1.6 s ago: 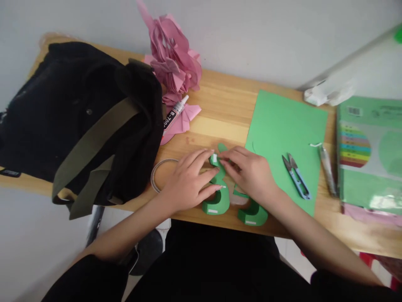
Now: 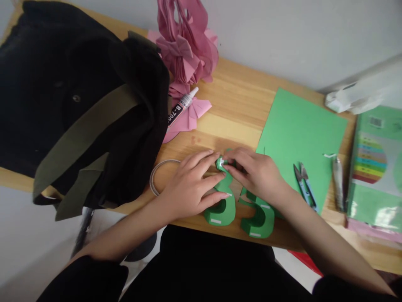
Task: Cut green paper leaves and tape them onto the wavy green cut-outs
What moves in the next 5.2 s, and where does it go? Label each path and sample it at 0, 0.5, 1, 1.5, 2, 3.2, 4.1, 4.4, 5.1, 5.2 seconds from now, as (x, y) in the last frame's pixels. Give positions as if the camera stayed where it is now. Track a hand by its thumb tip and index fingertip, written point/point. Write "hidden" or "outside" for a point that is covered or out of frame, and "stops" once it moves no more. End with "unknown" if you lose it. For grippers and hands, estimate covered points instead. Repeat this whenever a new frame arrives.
green paper leaf: (268, 151) (268, 151) (268, 151) (268, 151) (268, 151) hidden hidden (268, 143) (284, 150) (279, 153)
white tape backing scrap: (221, 162) (221, 162) (222, 161) (221, 162) (221, 161) (330, 155) hidden hidden hidden hidden
left hand: (227, 195)/(225, 176) (228, 195)/(224, 177) (228, 195)/(224, 176) (227, 194)/(224, 175) (226, 194)/(224, 176) (221, 176)/(225, 161) (244, 182)/(249, 172) (228, 175)/(231, 158) (218, 190)/(220, 178) (223, 195)/(226, 182)
right hand: (226, 165)/(223, 164) (224, 165)/(221, 163) (225, 165)/(222, 162) (224, 160)/(222, 160) (223, 159)/(223, 160) (357, 159)/(343, 154) (331, 163)/(325, 155) (274, 163)/(260, 145) (287, 155)/(285, 141) (286, 154)/(284, 147)

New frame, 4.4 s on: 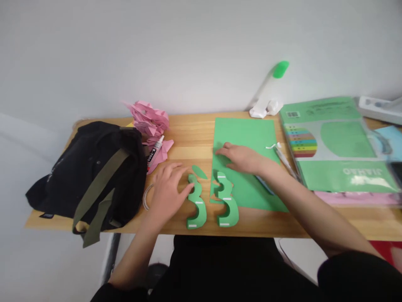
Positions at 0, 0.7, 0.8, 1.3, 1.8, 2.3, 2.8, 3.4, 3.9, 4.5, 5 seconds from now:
green paper leaf: (220, 153) (222, 154) (215, 157) (197, 171) (192, 172) stops
left hand: (191, 182)/(189, 170) (185, 194)/(185, 185) (189, 197)/(189, 187) (192, 197)/(193, 187) (192, 194)/(193, 186) stops
right hand: (229, 165)/(216, 156) (222, 157)/(221, 148) (217, 156)/(218, 152) (198, 168)/(196, 167) (194, 169)/(191, 168) stops

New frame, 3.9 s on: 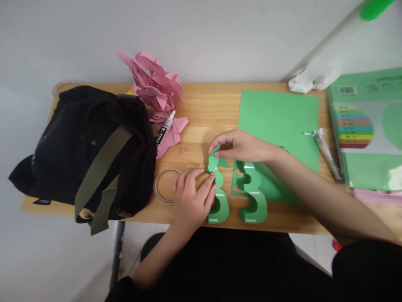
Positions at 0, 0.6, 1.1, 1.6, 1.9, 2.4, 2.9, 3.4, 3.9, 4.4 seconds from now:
wavy green paper cut-out stack: (220, 194) (220, 194) (220, 194) (220, 194) (220, 194) (220, 194) (220, 194) (218, 194) (211, 195) (212, 194)
left hand: (212, 185)/(214, 175) (212, 185)/(215, 175) (213, 184)/(216, 175) (213, 184)/(215, 174) (213, 185)/(216, 174) (212, 184)/(214, 172) (214, 184)/(216, 173) (210, 183)/(211, 173) (206, 175)/(210, 169) (197, 197)/(201, 190)
right hand: (216, 156)/(210, 155) (217, 157)/(210, 156) (217, 156)/(211, 156) (216, 157)/(211, 156) (216, 157)/(211, 156) (216, 156)/(209, 154) (216, 149)/(212, 145) (234, 166)/(230, 164) (219, 187)/(214, 180) (209, 179)/(217, 172)

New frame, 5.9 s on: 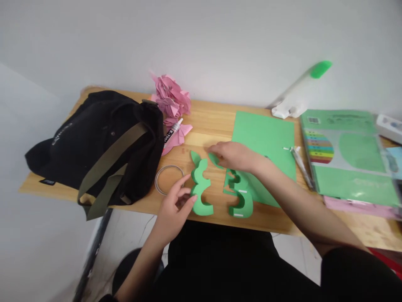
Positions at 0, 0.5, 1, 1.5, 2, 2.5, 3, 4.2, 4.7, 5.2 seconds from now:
green paper leaf: (195, 158) (205, 155) stops
green paper leaf: (214, 159) (221, 156) stops
roll of white double-sided tape: (170, 180) (170, 180) (170, 179) (191, 172) (221, 178) (241, 194) (198, 172) (213, 188) (186, 182) (173, 179)
blue thread snips: (273, 169) (273, 169) (273, 169) (273, 169) (273, 169) (273, 169) (269, 171) (237, 170) (258, 158) (276, 166)
left hand: (195, 195)/(190, 177) (200, 191)/(197, 172) (180, 190)/(178, 191) (189, 191)/(191, 190) (223, 197)/(224, 172) (252, 195)/(246, 175) (204, 170)/(197, 146) (223, 192)/(221, 162) (195, 190)/(192, 153) (187, 181)/(187, 163)
right hand: (222, 161)/(208, 152) (224, 160)/(217, 151) (226, 154)/(217, 146) (209, 164)/(203, 156) (228, 184)/(229, 169) (257, 172)/(252, 153) (276, 178)/(273, 169) (229, 166)/(253, 183) (247, 156)/(260, 166) (271, 168)/(277, 167)

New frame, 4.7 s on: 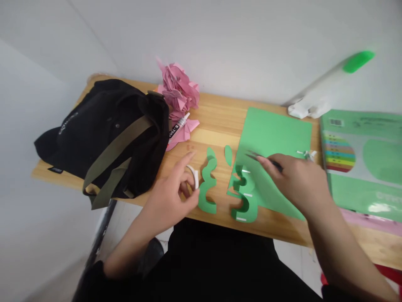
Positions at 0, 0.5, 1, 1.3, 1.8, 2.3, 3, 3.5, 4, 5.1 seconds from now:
roll of white double-sided tape: (189, 181) (177, 176) (172, 176) stops
blue thread snips: (269, 162) (287, 171) (288, 176) stops
small piece of white tape: hidden hidden (218, 182) (219, 181) (213, 179) (214, 176) (212, 160) stops
left hand: (198, 191)/(198, 152) (190, 180)/(191, 161) (210, 192)/(220, 181) (212, 194)/(224, 184) (207, 193)/(220, 182) (205, 192)/(218, 173) (222, 188)/(214, 168) stops
right hand: (257, 159)/(269, 170) (281, 173)/(288, 172) (238, 178)/(231, 176) (224, 182)/(221, 183) (220, 181)/(218, 185) (223, 180)/(223, 184) (214, 158)/(219, 163) (214, 160)/(218, 164) (214, 158)/(217, 164) (219, 161)/(219, 160)

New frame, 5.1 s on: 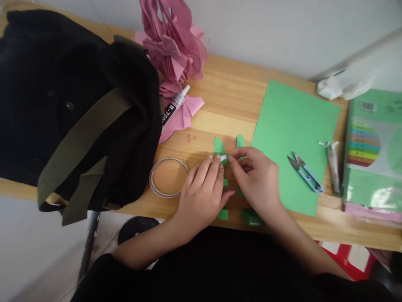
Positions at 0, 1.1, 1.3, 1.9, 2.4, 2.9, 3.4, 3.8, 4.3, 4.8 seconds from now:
right hand: (231, 158)/(230, 156) (225, 158)/(226, 163) (224, 159)/(225, 162) (224, 157)/(223, 158) (221, 160)/(222, 158) (225, 161)/(226, 163) (227, 159)/(227, 163) (225, 157)/(228, 161) stops

